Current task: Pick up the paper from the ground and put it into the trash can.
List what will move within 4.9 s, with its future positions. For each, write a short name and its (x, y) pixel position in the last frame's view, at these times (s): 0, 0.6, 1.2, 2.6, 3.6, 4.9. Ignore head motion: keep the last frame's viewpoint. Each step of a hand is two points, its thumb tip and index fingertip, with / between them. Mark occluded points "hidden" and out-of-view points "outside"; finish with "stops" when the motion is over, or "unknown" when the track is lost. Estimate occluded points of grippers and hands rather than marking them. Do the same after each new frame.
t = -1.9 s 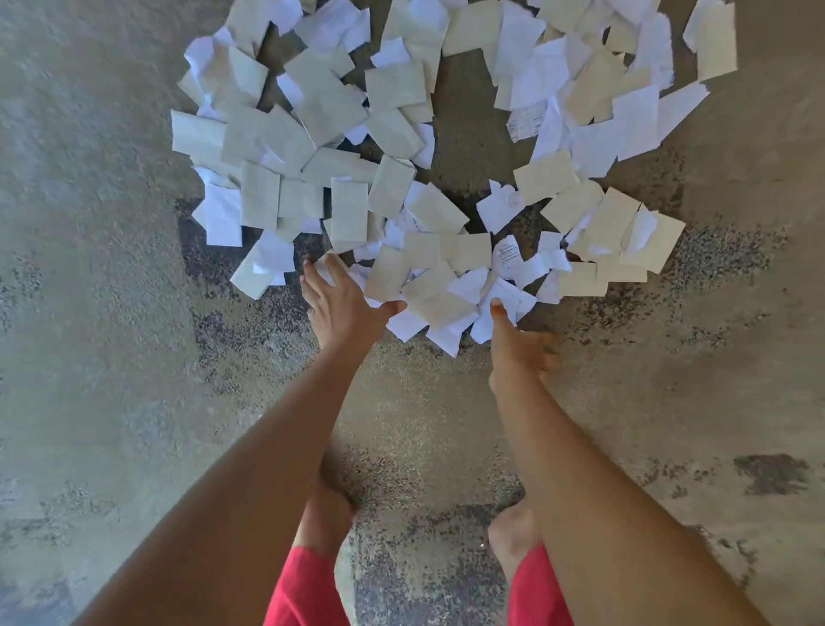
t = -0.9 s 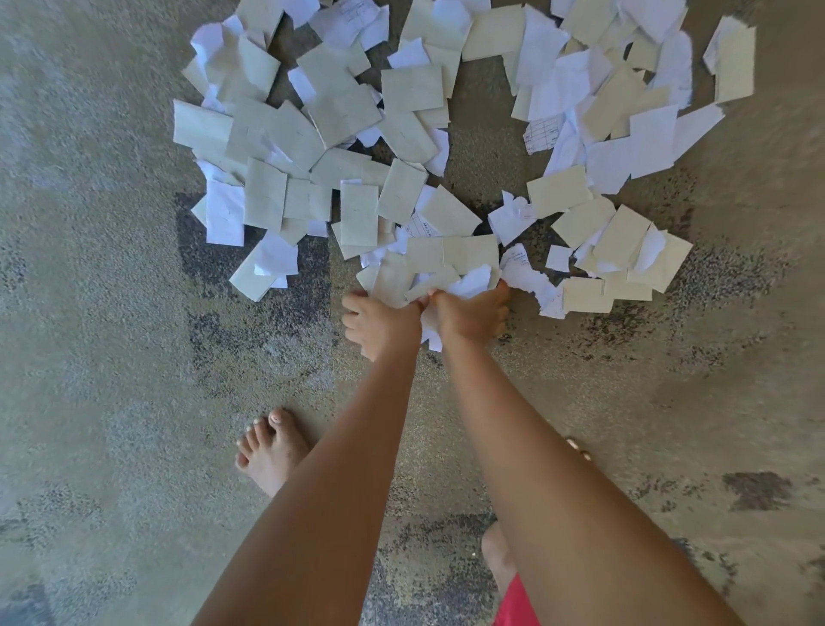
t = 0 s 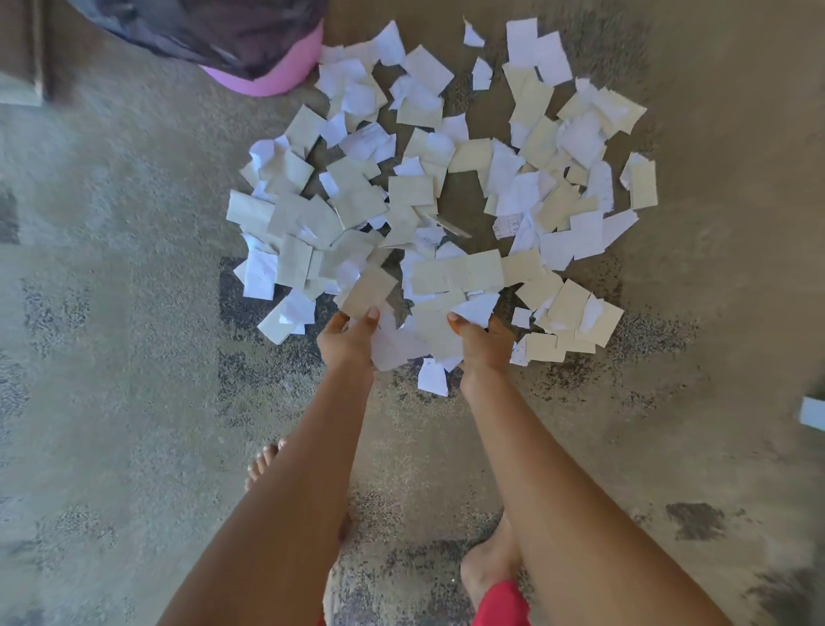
bunch of torn paper scraps: (373, 307) (242, 241) (30, 63) outside hidden hidden
bunch of torn paper scraps: (454, 297) (428, 265) (344, 138) outside hidden hidden
left hand: (380, 312)/(368, 308) (263, 253)/(250, 259) (87, 108)/(92, 128) outside outside (291, 271)/(292, 191)
right hand: (446, 317)/(455, 314) (418, 286)/(436, 274) (330, 159)/(347, 137) outside outside (347, 255)/(318, 193)

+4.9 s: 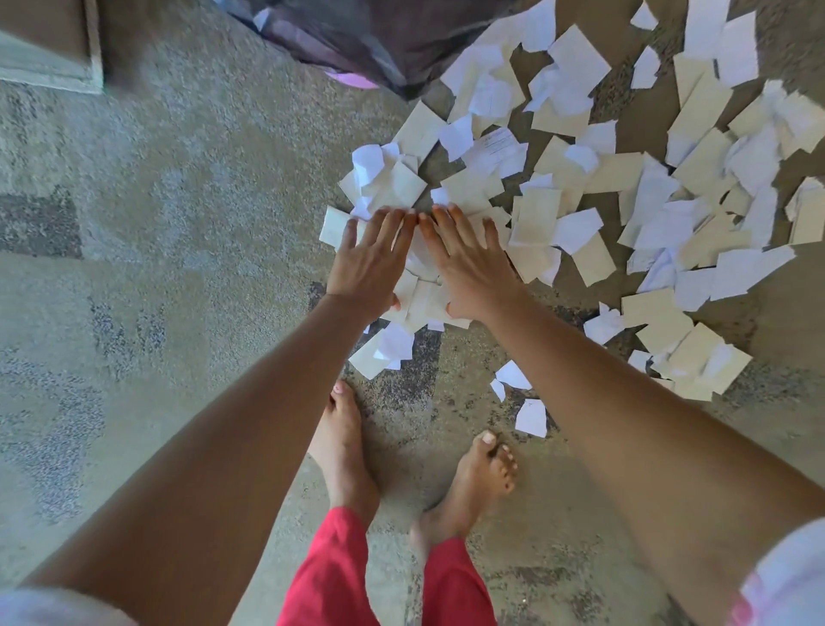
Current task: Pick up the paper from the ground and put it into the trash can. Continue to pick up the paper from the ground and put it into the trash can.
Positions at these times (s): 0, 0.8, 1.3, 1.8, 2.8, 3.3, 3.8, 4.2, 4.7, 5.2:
bunch of beige paper scraps: (387, 265) (381, 281) (377, 281) (413, 270) hidden hidden outside hidden hidden hidden
bunch of off-white paper scraps: (438, 274) (445, 284) (444, 298) (470, 286) hidden hidden hidden hidden hidden hidden
left hand: (391, 303)/(401, 213) (398, 287)/(400, 263) (393, 280)/(400, 265) (403, 263)/(403, 240) outside outside outside outside outside (635, 104)/outside
right hand: (458, 290)/(433, 217) (472, 301)/(449, 239) (466, 302)/(450, 265) (498, 277)/(482, 235) unknown

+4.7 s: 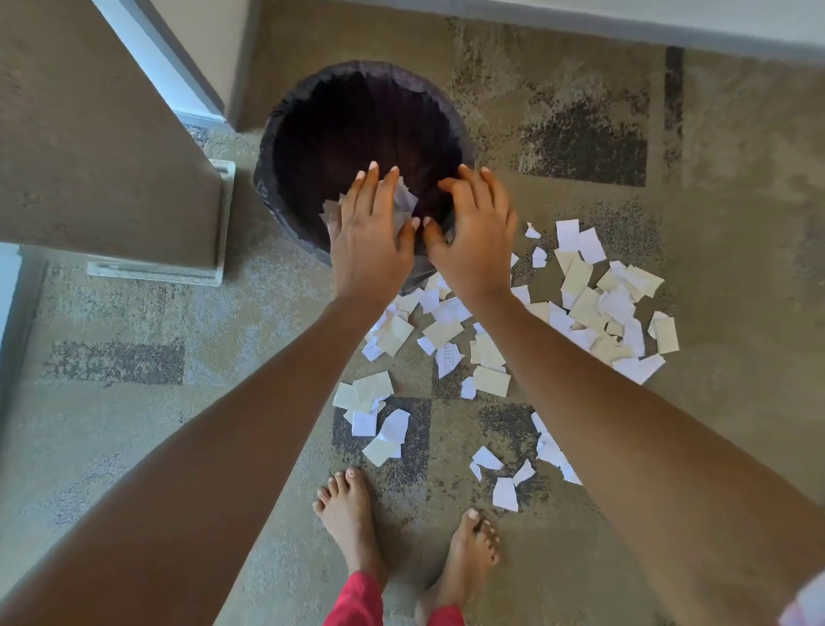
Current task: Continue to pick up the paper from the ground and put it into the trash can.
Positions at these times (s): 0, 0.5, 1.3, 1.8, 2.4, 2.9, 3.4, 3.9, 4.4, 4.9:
bunch of white and beige scraps: (580, 409) (580, 409) (580, 409) (580, 409) (580, 409) (575, 413) (572, 420) (569, 424) (569, 425) (555, 427)
bunch of white and beige scraps: (624, 441) (624, 441) (624, 441) (624, 441) (624, 441) (623, 443) (600, 444) (590, 445) (582, 448) (589, 465)
left hand: (409, 215)/(387, 170) (496, 312)/(492, 271) (492, 472)/(503, 443) (475, 464)/(493, 450) (510, 443)/(511, 433) (553, 424)/(553, 416) (551, 449)/(571, 400) (564, 456)/(549, 408) (561, 441)/(562, 420) (549, 434)/(549, 420)
right hand: (431, 224)/(444, 192) (528, 321)/(542, 293) (514, 485)/(524, 454) (509, 503)/(517, 473) (521, 499)/(522, 476) (609, 445)/(622, 444) (571, 444)/(608, 416) (570, 453)/(615, 433) (565, 453)/(598, 441) (580, 460)/(592, 457)

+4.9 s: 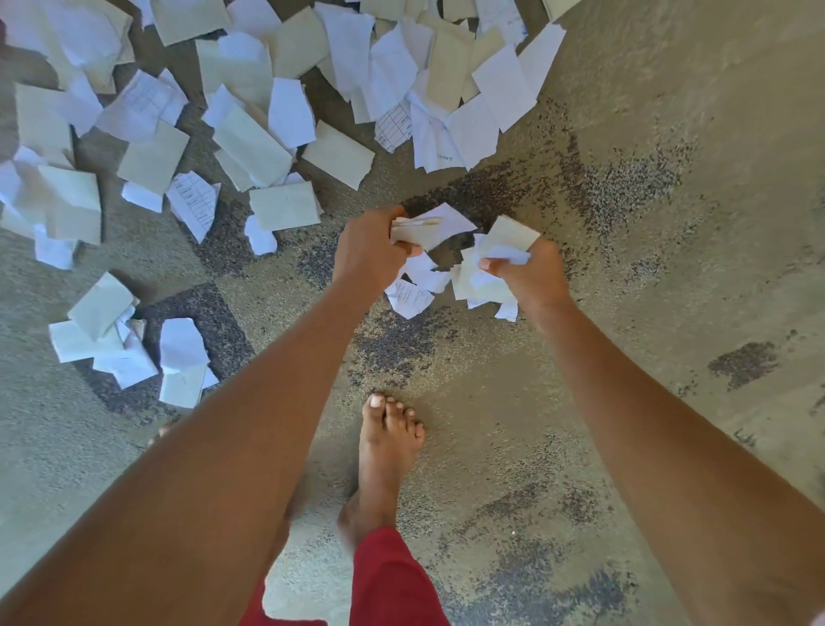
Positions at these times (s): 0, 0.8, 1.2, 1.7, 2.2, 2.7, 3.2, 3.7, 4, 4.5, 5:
bunch of white and beige scraps: (425, 232) (242, 176) (5, 139) outside hidden hidden hidden hidden hidden hidden hidden
bunch of white and beige scraps: (494, 263) (389, 196) (173, 128) hidden hidden hidden hidden hidden hidden hidden hidden
white scrap with writing: (410, 299) (410, 299) (410, 299) (410, 299) (410, 299) (410, 299) (410, 299) (410, 299) (410, 299) (410, 299) (399, 287)
left hand: (412, 247)/(408, 225) (229, 192)/(208, 163) outside unknown
right hand: (475, 263)/(498, 249) (375, 196)/(395, 168) (165, 115)/(208, 79) unknown

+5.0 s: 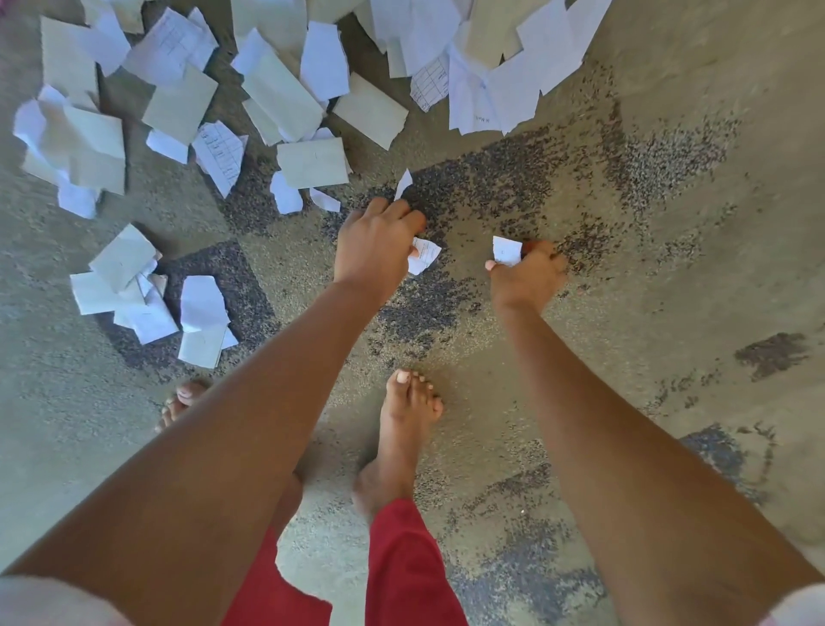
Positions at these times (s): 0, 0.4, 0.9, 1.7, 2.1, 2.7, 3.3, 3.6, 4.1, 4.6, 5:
small bunch of paper scraps: (125, 284) (125, 284) (125, 284) (131, 273) (134, 276) (150, 270) (159, 282) (135, 288) outside hidden hidden
small bunch of paper scraps: (204, 321) (204, 321) (204, 321) (204, 321) (195, 330) (199, 342) (201, 343) (205, 329) (11, 169) hidden hidden
white scrap with writing: (423, 256) (428, 253) (332, 243) (112, 287) hidden hidden hidden hidden hidden hidden hidden
small white paper scraps: (508, 252) (505, 249) (466, 240) (367, 200) hidden hidden hidden hidden hidden hidden hidden
left hand: (399, 252)/(408, 235) (394, 241)/(404, 233) (302, 241)/(298, 228) (118, 283)/(112, 273) (138, 312)/(127, 304) (147, 315)/(97, 272) (144, 316)/(126, 285) (130, 319)/(107, 286) outside unknown
right hand: (492, 264)/(533, 249) (495, 265)/(519, 247) (466, 240)/(475, 230) (393, 199)/(400, 186) (211, 325)/(209, 320) (204, 328)/(199, 318) (208, 330)/(199, 327) (218, 324)/(209, 318) (20, 185)/(6, 172) unknown

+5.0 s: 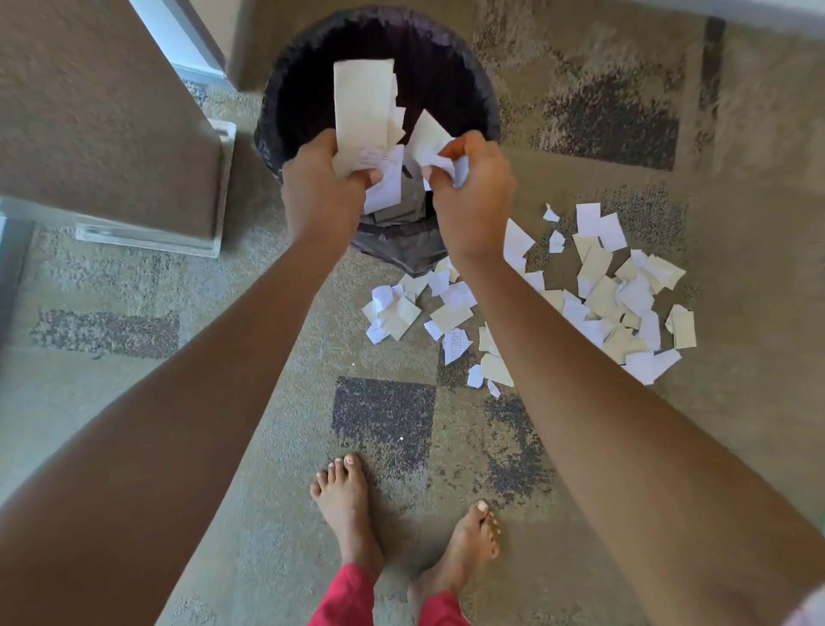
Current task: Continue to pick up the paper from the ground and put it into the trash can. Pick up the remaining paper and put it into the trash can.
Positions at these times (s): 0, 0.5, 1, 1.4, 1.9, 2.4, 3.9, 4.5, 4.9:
left hand: (376, 166)/(359, 150) (374, 167)/(360, 152) (343, 329)/(342, 325) (353, 381)/(351, 373) (347, 383)/(344, 370) (346, 365)/(345, 358) (380, 149)/(385, 149) (384, 244)/(378, 236) (377, 311)/(359, 287)
right hand: (430, 169)/(444, 161) (429, 185)/(430, 166) (427, 357)/(423, 348) (413, 435)/(410, 426) (410, 447)/(402, 440) (417, 444)/(404, 433) (432, 158)/(422, 151) (458, 183)/(463, 185) (469, 308)/(470, 287)

